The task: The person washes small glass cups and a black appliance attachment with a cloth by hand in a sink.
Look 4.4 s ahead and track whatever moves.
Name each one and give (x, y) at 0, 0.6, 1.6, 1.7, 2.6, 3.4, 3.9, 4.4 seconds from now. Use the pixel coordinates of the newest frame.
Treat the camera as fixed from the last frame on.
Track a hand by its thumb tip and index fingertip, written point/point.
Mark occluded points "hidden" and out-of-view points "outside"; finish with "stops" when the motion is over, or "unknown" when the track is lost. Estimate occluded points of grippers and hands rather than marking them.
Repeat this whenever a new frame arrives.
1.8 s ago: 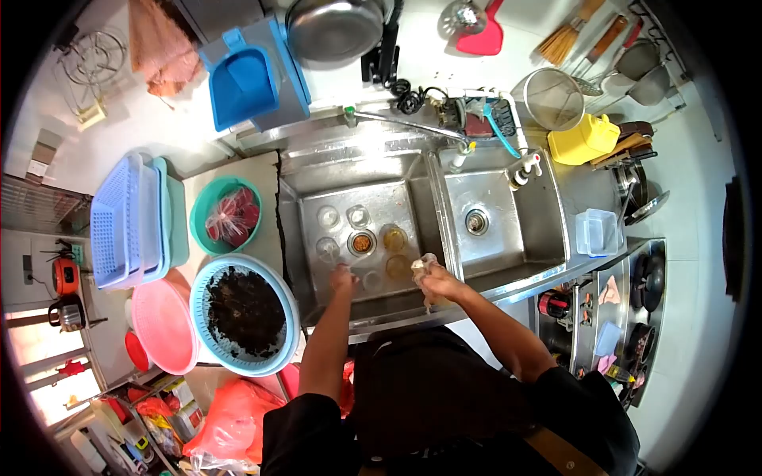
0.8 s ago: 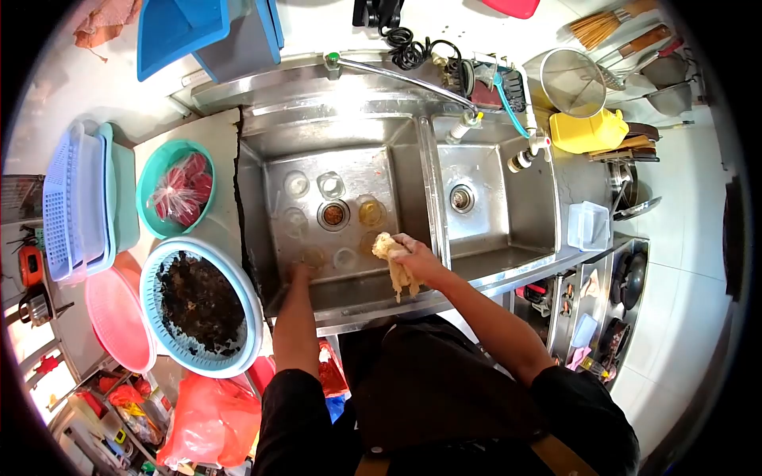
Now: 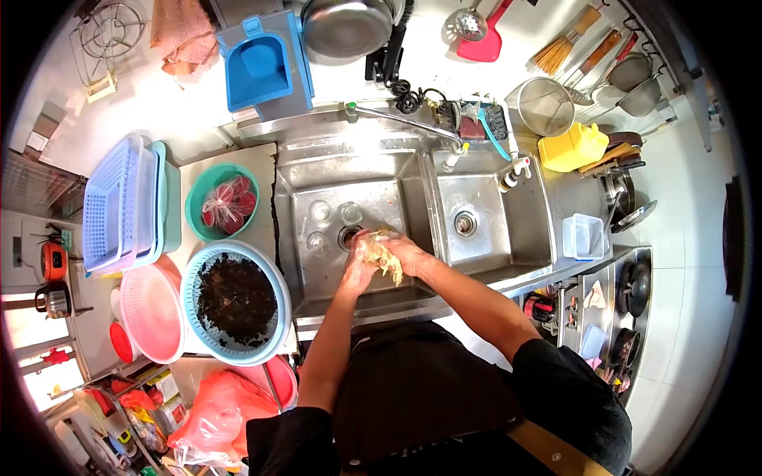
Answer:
pale yellow dishcloth: (383, 256) (375, 261) (376, 261) (388, 272) (387, 274) (388, 256) (386, 255) (379, 259)
left hand: (361, 243)/(370, 231) (353, 236)/(368, 232) (361, 239)/(372, 238) (355, 237)/(364, 234) (362, 236)/(375, 234) (366, 229)/(377, 228) (360, 226)/(377, 234) (363, 235)/(380, 248)
right hand: (378, 241)/(370, 238) (376, 247)/(364, 246) (393, 278)/(380, 269) (385, 278)/(374, 271) (385, 287)/(371, 275) (384, 248)/(375, 242) (385, 259)/(377, 255) (397, 267)/(394, 265)

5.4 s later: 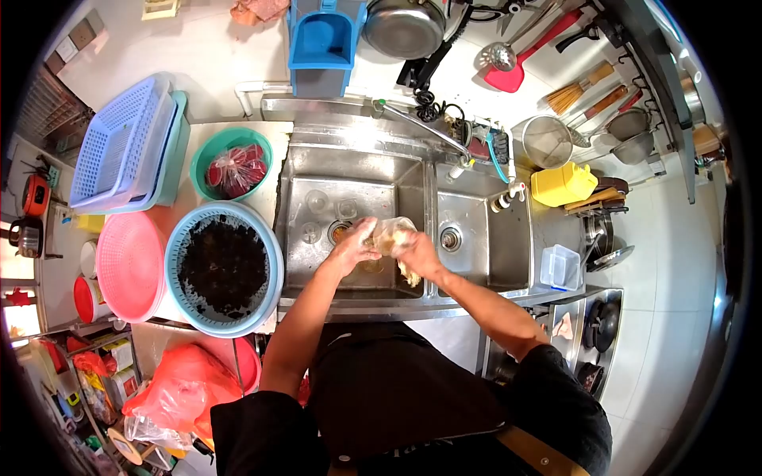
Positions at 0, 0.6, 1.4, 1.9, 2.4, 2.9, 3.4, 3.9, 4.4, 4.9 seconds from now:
pale yellow dishcloth: (399, 246) (387, 251) (398, 273) (388, 252) (394, 262) (391, 260) (386, 237) (394, 232) (392, 230) (400, 237)
left hand: (371, 222)/(376, 222) (373, 225)/(392, 237) (377, 229)/(389, 234) (373, 231)/(392, 243) (376, 219)/(391, 229) (365, 219)/(384, 230) (364, 217)/(383, 228) (368, 213)/(383, 219) (391, 241)/(396, 227) (375, 227)/(380, 215)
right hand: (393, 250)/(390, 242) (400, 273)/(394, 263) (384, 271)/(382, 262) (404, 268)/(399, 265) (392, 261)/(376, 240) (387, 255)/(371, 237) (401, 256)/(382, 239) (393, 236)/(390, 206) (396, 231)/(389, 218) (404, 236)/(404, 220)

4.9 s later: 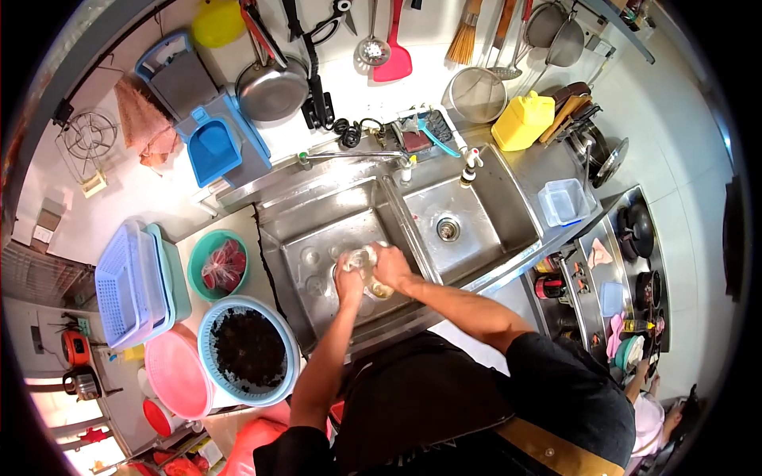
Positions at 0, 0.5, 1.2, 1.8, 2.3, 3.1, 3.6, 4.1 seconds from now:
pale yellow dishcloth: (373, 264) (375, 261) (362, 255) (368, 265) (395, 269) (388, 290) (373, 281) (368, 272)
left hand: (351, 264)/(351, 251) (353, 266)/(355, 256) (364, 259)/(372, 256) (361, 267)/(358, 257) (349, 274)/(348, 267) (362, 266)/(362, 260) (344, 261)/(349, 249) (340, 253)/(351, 246)
right hand: (375, 262)/(370, 247) (378, 277)/(369, 251) (366, 238)/(351, 235) (385, 263)/(376, 257) (397, 257)/(388, 252) (375, 280)/(373, 278) (365, 278)/(357, 277) (366, 266)/(355, 264)

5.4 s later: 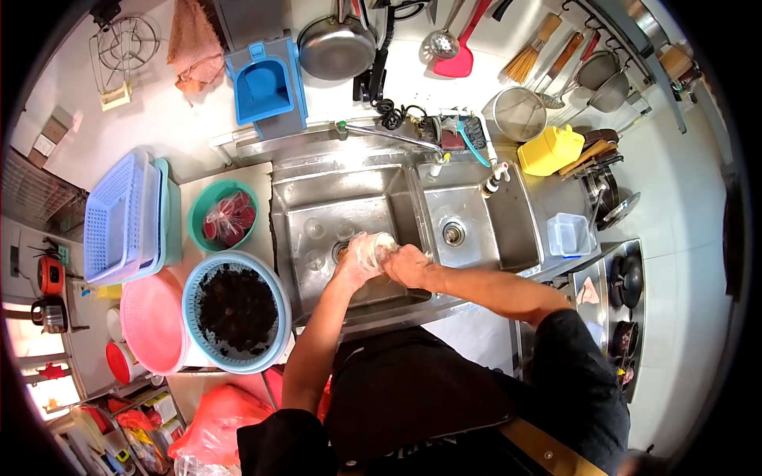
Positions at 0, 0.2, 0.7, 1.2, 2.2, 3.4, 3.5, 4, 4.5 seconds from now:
pale yellow dishcloth: (381, 251) (382, 268) (370, 257) (381, 260) (408, 265) (390, 255) (395, 264) (397, 234) (408, 251)
clear glass cup: (371, 252) (364, 250) (361, 257) (353, 279) (326, 296) stops
small clear glass cup: hidden hidden hidden hidden (366, 285) (374, 246) stops
left hand: (363, 232)/(384, 237) (359, 233)/(368, 232) (347, 241)/(369, 246) (352, 279)/(351, 276) (370, 276)/(366, 271) (375, 242)/(377, 242) (376, 239)/(379, 242) (380, 248)/(381, 242) (374, 250)/(373, 245)
right hand: (390, 270)/(390, 267) (372, 266)/(363, 260) (388, 276)/(372, 266) (381, 272)/(373, 269) (407, 263)/(408, 256) (393, 254)/(386, 242) (393, 253)/(385, 242) (403, 222)/(402, 212) (404, 242)/(395, 235)

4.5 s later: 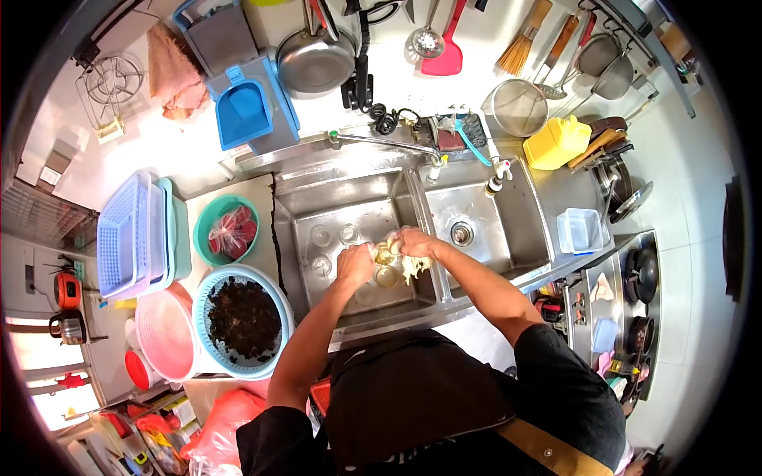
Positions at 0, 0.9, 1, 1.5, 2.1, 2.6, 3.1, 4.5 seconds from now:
pale yellow dishcloth: (407, 258) (398, 244) (397, 236) (388, 250) (392, 268) (399, 272) (387, 239) (394, 269)
small clear glass cup: (373, 252) (380, 259) (378, 257) (378, 255) (368, 246) (382, 252) (378, 248) (382, 273)
left hand: (371, 260)/(371, 254) (387, 259)/(385, 258) (382, 258)/(381, 258) (384, 256)/(388, 251) (374, 245)/(373, 241) (378, 243)/(382, 244) (376, 253)/(378, 253) (383, 258)/(386, 261)
right hand: (403, 249)/(394, 242) (397, 240)/(401, 232) (398, 236)/(402, 229) (385, 235)/(379, 239) (383, 257)/(386, 253) (390, 263)/(386, 260) (393, 246)/(384, 227) (387, 252)/(383, 258)

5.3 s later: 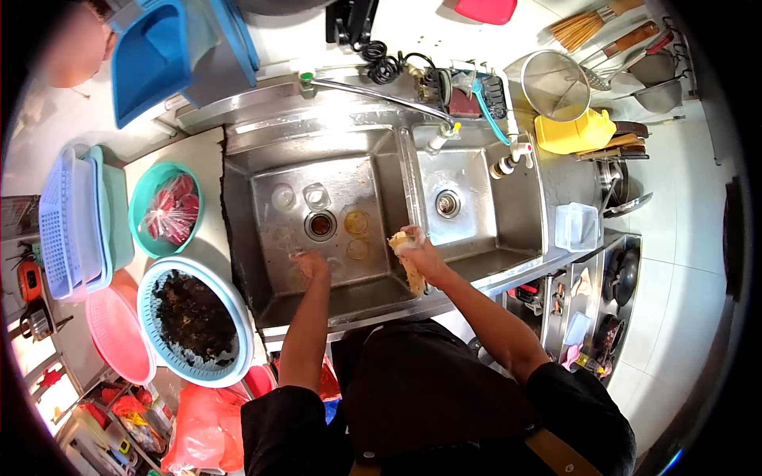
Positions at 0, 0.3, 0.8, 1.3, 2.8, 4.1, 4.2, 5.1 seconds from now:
pale yellow dishcloth: (407, 257) (412, 253) (371, 262) (359, 276) (356, 258) (366, 255) (363, 259) (387, 306)
amber-tinted glass cup: (358, 250) (357, 250) (356, 255) (349, 266) (341, 266) (335, 269) (338, 259) (353, 258)
left hand: (300, 245)/(295, 251) (352, 246)/(345, 241) (350, 262)/(343, 262) (339, 258)/(336, 260) (342, 237)/(370, 247) (341, 261)/(351, 239) (338, 243)/(355, 231) (370, 269)/(347, 216)
right hand: (400, 249)/(401, 234) (407, 249)/(405, 236) (380, 269)/(375, 262) (367, 294)/(352, 280) (365, 284)/(353, 269) (379, 287)/(350, 279) (377, 293)/(352, 277) (376, 286)/(357, 257)

